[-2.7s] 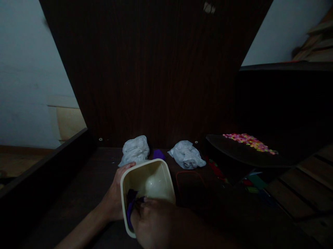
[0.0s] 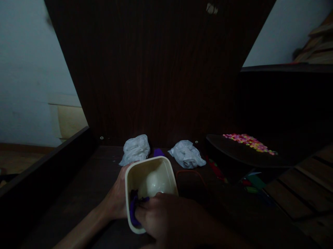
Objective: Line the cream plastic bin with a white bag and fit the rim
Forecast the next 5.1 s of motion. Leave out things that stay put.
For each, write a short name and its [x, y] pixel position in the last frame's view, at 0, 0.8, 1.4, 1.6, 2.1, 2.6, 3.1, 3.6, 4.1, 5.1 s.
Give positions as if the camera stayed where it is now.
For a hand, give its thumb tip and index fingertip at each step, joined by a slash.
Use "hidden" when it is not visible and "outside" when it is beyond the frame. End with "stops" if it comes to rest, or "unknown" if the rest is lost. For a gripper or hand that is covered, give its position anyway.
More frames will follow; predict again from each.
cream plastic bin: [151, 190] [155, 194] [156, 197] [153, 198] [153, 197] [154, 195] [152, 192] [153, 189] [154, 191] [152, 190]
purple cloth: [136, 206] [140, 216] [148, 224] [151, 210] [144, 202] [148, 206] [153, 210] hidden hidden hidden
left hand: [143, 202]/[137, 167] [147, 213]/[139, 173] [148, 215]/[141, 173] [146, 215]/[138, 169] [144, 212]/[139, 170] [147, 213]/[143, 177] [143, 202]/[140, 167] [144, 206]/[142, 174] [145, 204]/[142, 173] [146, 210]/[143, 171]
right hand: outside/[143, 231] outside/[151, 244] outside/[159, 243] outside/[159, 235] outside/[148, 227] [131, 246]/[134, 226] outside/[147, 210] outside/[124, 205] unknown

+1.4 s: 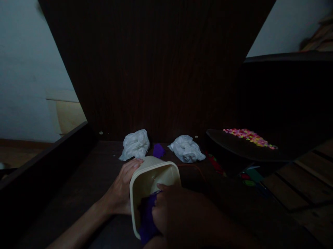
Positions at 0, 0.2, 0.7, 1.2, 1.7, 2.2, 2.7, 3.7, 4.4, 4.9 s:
cream plastic bin: [155, 190] [151, 191] [151, 190] [153, 188] [150, 186] [151, 183] [153, 184] [150, 184] [150, 182] [152, 167]
purple cloth: [147, 216] [150, 203] [143, 195] [147, 199] [152, 203] hidden hidden hidden [154, 193] [155, 184]
left hand: [147, 208]/[139, 167] [145, 207]/[136, 163] [143, 204]/[137, 164] [145, 206]/[141, 171] [142, 195]/[138, 161] [143, 199]/[140, 168] [144, 197]/[140, 167] [144, 202]/[142, 166] [141, 197]/[137, 158] [143, 188]/[140, 163]
right hand: outside/[158, 233] outside/[157, 225] outside/[147, 219] [131, 236]/[134, 217] outside/[146, 203] outside/[124, 198] unknown

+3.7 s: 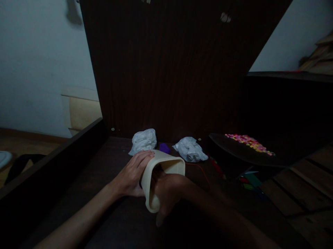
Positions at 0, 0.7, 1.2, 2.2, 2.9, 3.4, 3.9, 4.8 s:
cream plastic bin: [161, 174] [160, 173] [163, 161] [161, 172] [160, 173] [158, 174] [159, 175] [162, 176]
purple cloth: hidden [162, 184] [164, 177] [153, 189] [155, 188] [146, 194] [156, 187] [155, 177]
left hand: [155, 191]/[156, 157] [151, 187]/[152, 151] [154, 178]/[155, 155] [155, 185]/[153, 157] [152, 186]/[153, 158] [151, 190]/[151, 160] [151, 193]/[151, 156] [154, 198]/[153, 160]
right hand: [154, 223]/[147, 191] [170, 196]/[159, 189] [159, 185]/[159, 183] [144, 235]/[146, 186] [150, 222]/[150, 186] [142, 209]/[135, 194] [154, 218]/[153, 185] [140, 235]/[139, 195]

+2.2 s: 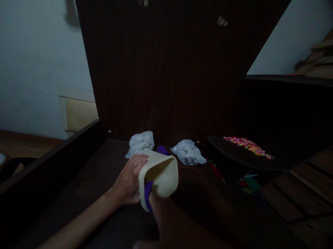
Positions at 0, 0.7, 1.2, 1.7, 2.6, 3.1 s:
purple cloth: [149, 194] [152, 193] [142, 199] [152, 192] [152, 182] hidden
left hand: [152, 190]/[149, 161] [148, 192]/[149, 162] [147, 195]/[147, 164] [147, 199]/[147, 160] [150, 204]/[149, 164] [149, 204]/[147, 164]
right hand: [137, 246]/[142, 192] [145, 230]/[146, 191] [137, 216]/[130, 199] [150, 226]/[150, 190] [134, 245]/[134, 201] unknown

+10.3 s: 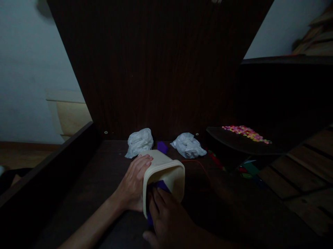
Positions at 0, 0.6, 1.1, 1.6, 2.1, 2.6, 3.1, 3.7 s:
purple cloth: [158, 196] [149, 203] [145, 207] [150, 207] [145, 211] [161, 196] [163, 194] [154, 197]
left hand: [157, 198]/[152, 164] [155, 193]/[150, 161] [153, 193]/[149, 163] [154, 190]/[152, 163] [153, 191]/[152, 165] [155, 201]/[150, 162] [157, 200]/[155, 165] [156, 203]/[153, 167]
right hand: [141, 235]/[146, 194] [134, 240]/[135, 190] [136, 238]/[136, 197] [136, 243]/[136, 195] [131, 245]/[139, 189] [154, 236]/[152, 199] [155, 243]/[155, 197] [134, 232]/[134, 190]

